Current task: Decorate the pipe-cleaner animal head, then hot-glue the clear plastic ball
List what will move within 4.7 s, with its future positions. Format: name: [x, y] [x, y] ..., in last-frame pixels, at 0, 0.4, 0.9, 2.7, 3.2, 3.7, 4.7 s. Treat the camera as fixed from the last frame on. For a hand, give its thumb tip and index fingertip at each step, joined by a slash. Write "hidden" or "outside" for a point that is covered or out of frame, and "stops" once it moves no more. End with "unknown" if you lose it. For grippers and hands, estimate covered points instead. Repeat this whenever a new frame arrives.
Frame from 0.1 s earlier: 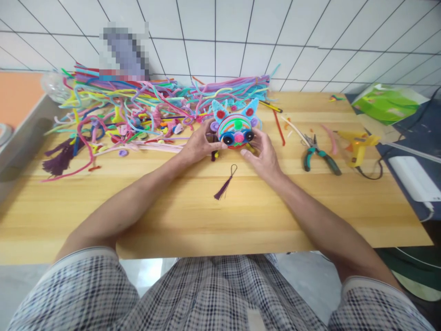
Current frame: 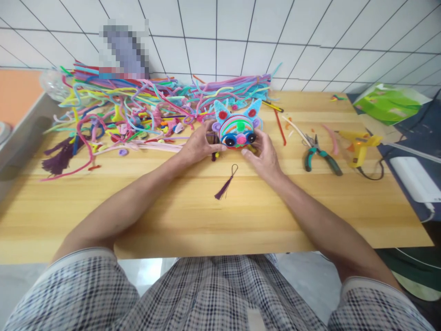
dark purple tassel: [224, 188] [224, 188] [224, 188] [224, 188] [224, 188] [224, 188] [239, 183]
left hand: [228, 148]/[221, 124] [212, 136]/[209, 136] [209, 139]/[207, 137] unknown
right hand: [240, 151]/[250, 129] [240, 149]/[249, 129] [240, 149]/[250, 129] [246, 152]/[251, 136] [251, 152]/[249, 146] [250, 152]/[251, 147] [243, 184]/[237, 171]

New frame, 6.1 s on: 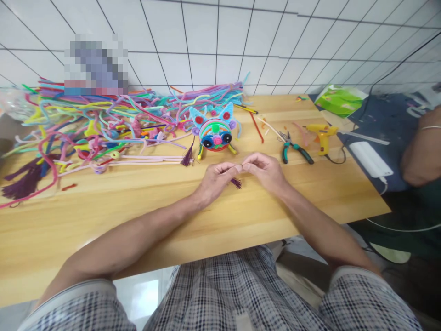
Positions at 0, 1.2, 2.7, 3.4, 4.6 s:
yellow hot glue gun: [323, 134] [323, 134] [323, 134] [323, 134] [334, 119]
left hand: [247, 168]/[241, 177] [234, 146]/[233, 144] [254, 165]/[248, 166] [253, 164]/[248, 168] [248, 161]/[243, 165]
right hand: [241, 164]/[243, 165] [245, 169]/[249, 176] [250, 159]/[250, 162] [251, 157]/[255, 164] [321, 124]/[322, 123]

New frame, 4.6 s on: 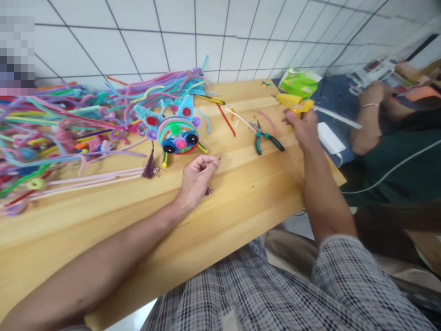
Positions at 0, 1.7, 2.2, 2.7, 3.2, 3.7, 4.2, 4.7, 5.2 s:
yellow hot glue gun: [296, 105] [248, 145] [249, 145] [250, 146] [250, 145] [250, 144] [291, 109] [291, 118] [292, 122]
right hand: [286, 110]/[286, 109] [244, 157]/[250, 157] [245, 158]/[253, 158] [246, 159]/[254, 161] [245, 158]/[254, 161] [245, 158]/[253, 159] [280, 117]/[280, 120] [286, 122]/[286, 121] [259, 147]/[262, 144]

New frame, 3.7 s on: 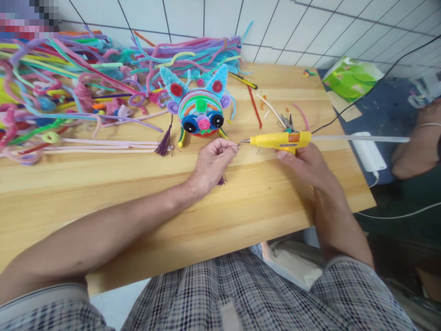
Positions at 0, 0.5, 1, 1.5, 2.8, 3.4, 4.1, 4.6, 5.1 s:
dark purple tassel: [221, 179] [221, 179] [221, 181] [232, 179] [245, 213] [243, 205] [256, 178] [250, 187] [253, 185]
yellow hot glue gun: [284, 141] [340, 107] [331, 120] [334, 123] stops
left hand: [237, 148]/[234, 152] [238, 149]/[233, 151] [240, 152]/[235, 153] [256, 155]/[247, 154] [306, 210]/[266, 198] [288, 189]/[259, 186] [271, 171]/[253, 172] [264, 179]/[254, 180] [264, 184]/[255, 184]
right hand: [273, 156]/[280, 158] [323, 115]/[319, 118] [323, 123]/[323, 123] [295, 145]/[297, 143] [277, 193]/[273, 181] [269, 174]/[266, 175] [262, 161]/[268, 160] [256, 167]/[264, 165] [256, 166]/[262, 165]

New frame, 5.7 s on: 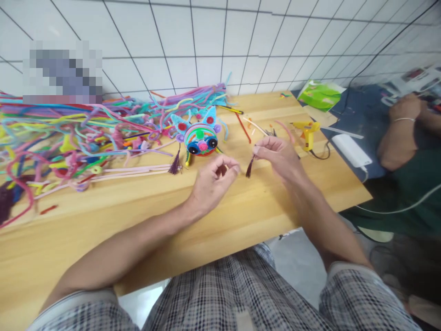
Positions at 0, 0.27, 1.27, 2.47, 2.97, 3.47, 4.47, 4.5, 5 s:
dark purple tassel: [250, 166] [248, 149] [230, 147] stops
left hand: [237, 168]/[236, 170] [198, 109]/[195, 108] [217, 135]/[217, 124] [214, 131]/[213, 129] [216, 130]/[212, 129] [217, 129]/[212, 129] [214, 133]/[215, 136] [214, 133]/[215, 136] [214, 128]/[216, 131]
right hand: [247, 150]/[255, 149] [244, 137]/[251, 137] [218, 132]/[220, 130] [218, 134]/[220, 133] [221, 133]/[219, 132] [219, 126]/[221, 129] [218, 130]/[222, 132] [218, 129]/[222, 131] [220, 117]/[229, 128]

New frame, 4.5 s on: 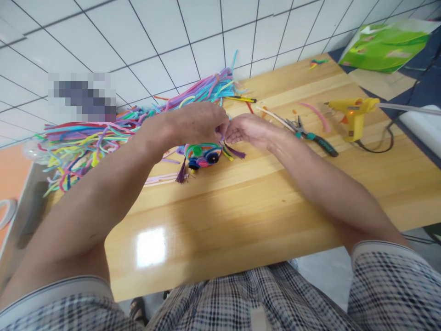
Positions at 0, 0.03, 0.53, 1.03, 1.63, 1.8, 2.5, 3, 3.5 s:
colorful pipe-cleaner animal head: [201, 149] [201, 149] [202, 147] [203, 146] [202, 144] [203, 143] [203, 145] [202, 143] [186, 120]
left hand: [216, 137]/[219, 138] [216, 137]/[219, 138] [215, 131]/[221, 132] [215, 131]/[220, 129] [231, 130]/[223, 124] [231, 129]/[222, 124] [152, 122]/[152, 108] [201, 168]/[180, 133] [174, 157]/[154, 99]
right hand: [222, 131]/[226, 133] [222, 130]/[226, 133] [223, 116]/[235, 127] [220, 137]/[224, 132] [219, 131]/[223, 133] [219, 131]/[224, 132] [215, 132]/[219, 126] [222, 159]/[212, 131] [201, 153]/[206, 108]

